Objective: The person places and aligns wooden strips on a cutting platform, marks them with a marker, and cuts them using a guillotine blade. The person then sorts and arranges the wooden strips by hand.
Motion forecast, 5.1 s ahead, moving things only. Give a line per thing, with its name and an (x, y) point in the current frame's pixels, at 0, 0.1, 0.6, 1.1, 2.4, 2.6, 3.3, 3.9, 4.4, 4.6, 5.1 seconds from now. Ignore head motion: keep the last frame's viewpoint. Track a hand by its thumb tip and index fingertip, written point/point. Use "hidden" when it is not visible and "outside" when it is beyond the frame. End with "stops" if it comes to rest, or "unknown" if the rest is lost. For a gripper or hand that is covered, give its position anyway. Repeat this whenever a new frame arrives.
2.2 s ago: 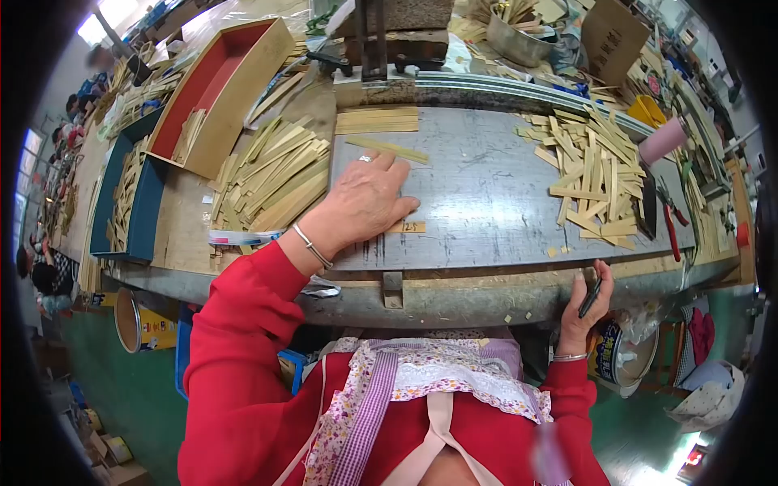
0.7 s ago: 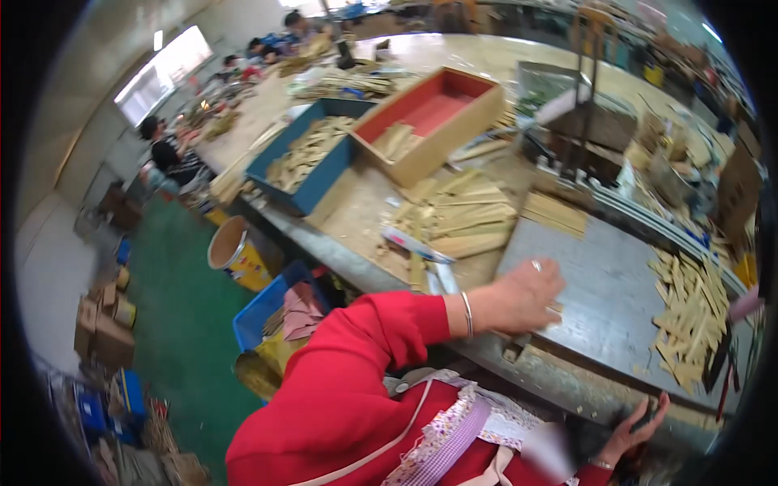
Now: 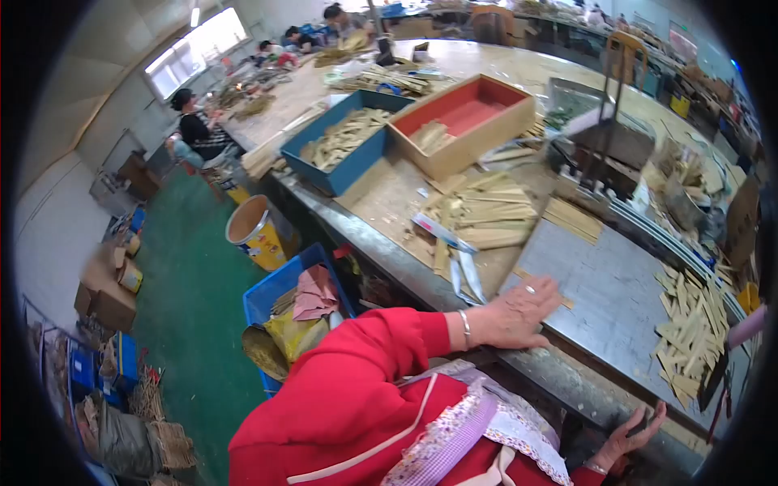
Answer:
thin wooden strip: hidden hidden (674, 342) (665, 363) (572, 251) (568, 239) (570, 232) stops
thin wooden strip: hidden hidden hidden hidden (651, 329) (651, 329) (651, 329) (627, 313) (576, 263) (573, 249) (571, 238)
left hand: (541, 340)/(555, 295) (547, 343)/(562, 296) (632, 296)/(627, 275) (660, 354)/(658, 343) (569, 296)/(579, 269) (563, 280)/(573, 254) (618, 296)/(620, 276) (613, 306)/(606, 299) (568, 301)/(576, 278) (564, 289)/(573, 262) (563, 276)/(572, 251)

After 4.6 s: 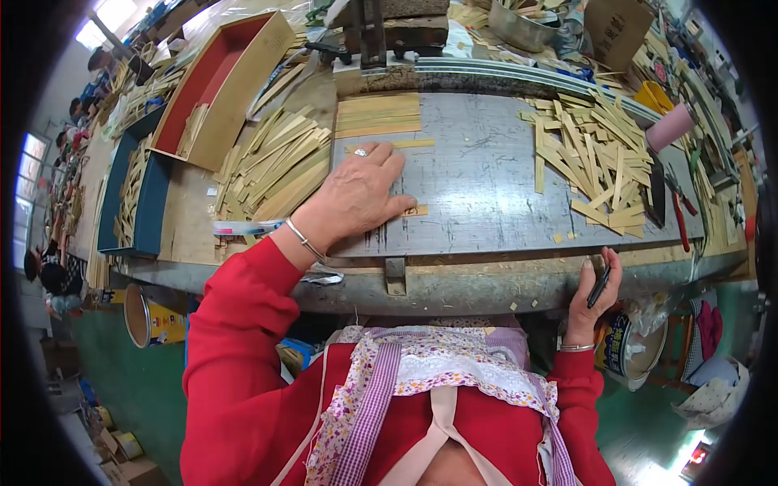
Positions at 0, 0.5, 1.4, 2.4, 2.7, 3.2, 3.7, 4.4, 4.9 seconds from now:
thin wooden strip: (390, 145) (381, 133) stops
thin wooden strip: (539, 154) (539, 154) (453, 152) (379, 145) stops
thin wooden strip: hidden hidden hidden hidden hidden (561, 168) (508, 168) (389, 163) (379, 152)
left hand: (404, 200)/(397, 163) (392, 188)/(387, 150) (422, 162)/(416, 162) (394, 199)/(382, 166) (393, 194)/(388, 161) (556, 161)/(553, 157) (482, 156)/(481, 153) (402, 214)/(397, 183) (390, 200)/(385, 164)

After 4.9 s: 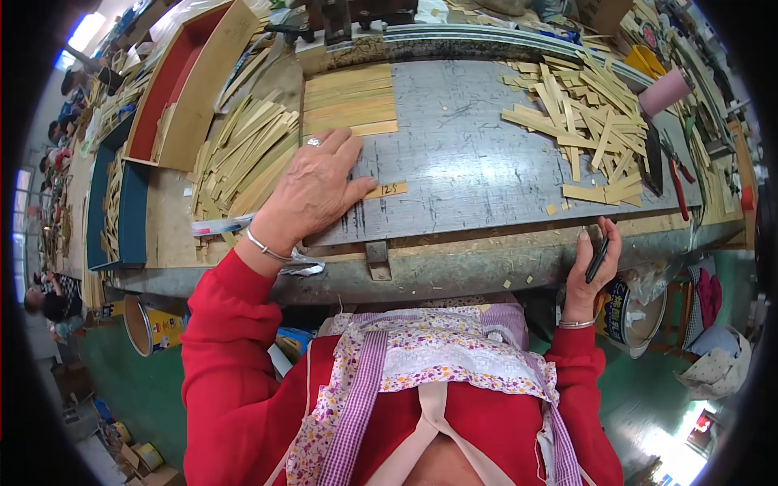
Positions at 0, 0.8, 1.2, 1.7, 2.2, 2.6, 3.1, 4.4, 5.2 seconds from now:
thin wooden strip: (535, 124) (539, 134) (377, 154) (349, 154) (349, 142) stops
thin wooden strip: hidden (584, 193) (584, 193) (584, 193) (584, 193) (573, 192) (558, 191) (351, 154) (352, 153)
left hand: (365, 181)/(357, 143) (502, 125)/(497, 123) (335, 167)/(329, 164) (380, 209)/(367, 169) (380, 198)/(365, 156) (468, 194)/(472, 151) (558, 188)/(551, 182) (370, 217)/(358, 174) (575, 168)/(564, 153)

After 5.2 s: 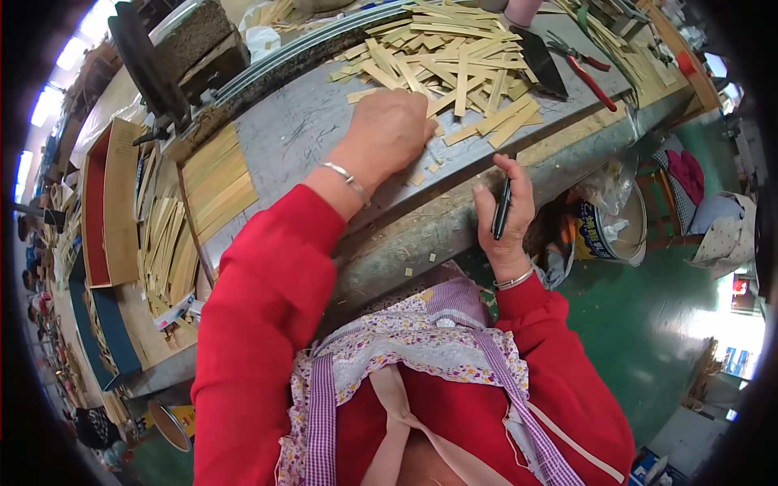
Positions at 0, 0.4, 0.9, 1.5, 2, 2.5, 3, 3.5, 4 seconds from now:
thin wooden strip: (445, 101) (405, 132) stops
thin wooden strip: hidden hidden (375, 101) (254, 199) (236, 231) (231, 227) stops
thin wooden strip: hidden (372, 104) (378, 97) (330, 159) stops
left hand: (428, 123)/(410, 114) (346, 143)/(339, 144) (353, 113)/(352, 115) (217, 226)/(215, 224) (272, 274)/(251, 244) (265, 273)/(242, 241) (300, 268)/(274, 222) (319, 289)/(287, 239) (312, 170)/(302, 170)

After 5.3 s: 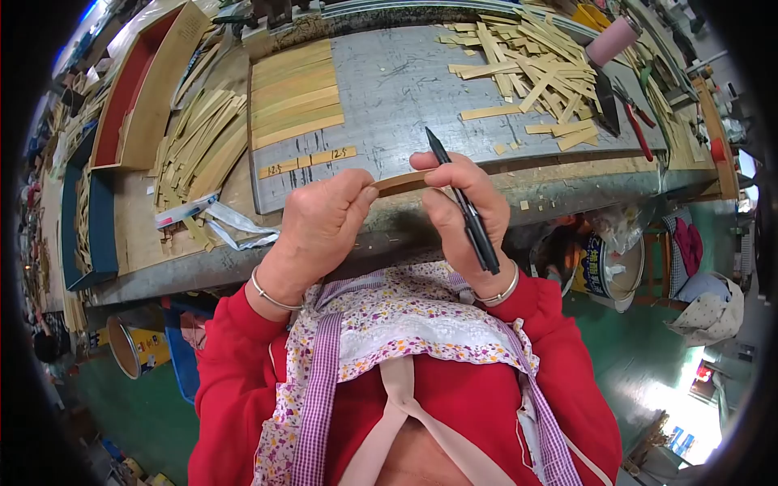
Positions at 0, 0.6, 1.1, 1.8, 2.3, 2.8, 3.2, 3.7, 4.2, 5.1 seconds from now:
black marker pen: (463, 204) (486, 187) (548, 205) (539, 207) stops
thin wooden strip: (494, 111) (494, 111) (494, 111) (494, 111) (499, 108) (359, 132) (311, 153) (299, 153) stops
thin wooden strip: (399, 182) (311, 142) (298, 140) stops
left hand: (372, 192)/(366, 187) (297, 155)/(293, 134) (330, 196)/(314, 151) (346, 220)/(334, 166) (487, 110)/(475, 106) (318, 145)/(315, 143) (287, 167)/(281, 162) (328, 204)/(313, 156) (338, 216)/(324, 169) (340, 215)/(325, 166)
right hand: (416, 205)/(426, 177) (451, 180)/(469, 150) (527, 188)/(545, 169) (518, 188)/(539, 169) stops

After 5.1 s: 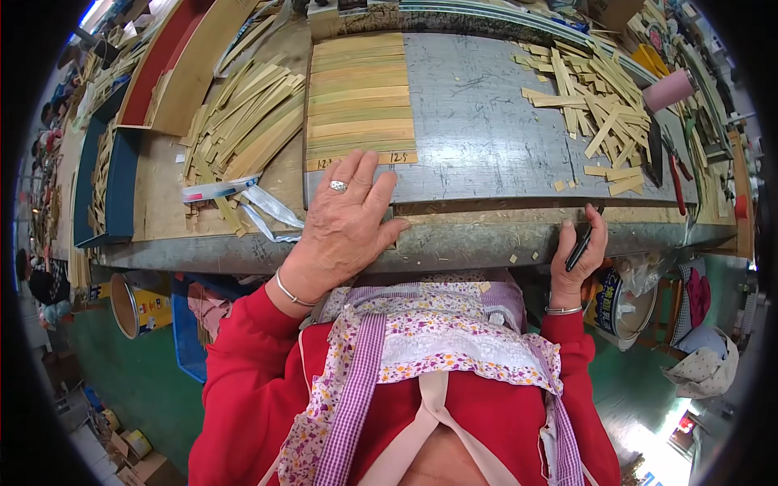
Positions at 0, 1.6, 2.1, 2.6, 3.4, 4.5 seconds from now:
black marker pen: (582, 243) (584, 240) hidden hidden (581, 242) (531, 169)
long hinged metal blade arm: hidden outside hidden hidden (339, 95) (340, 105)

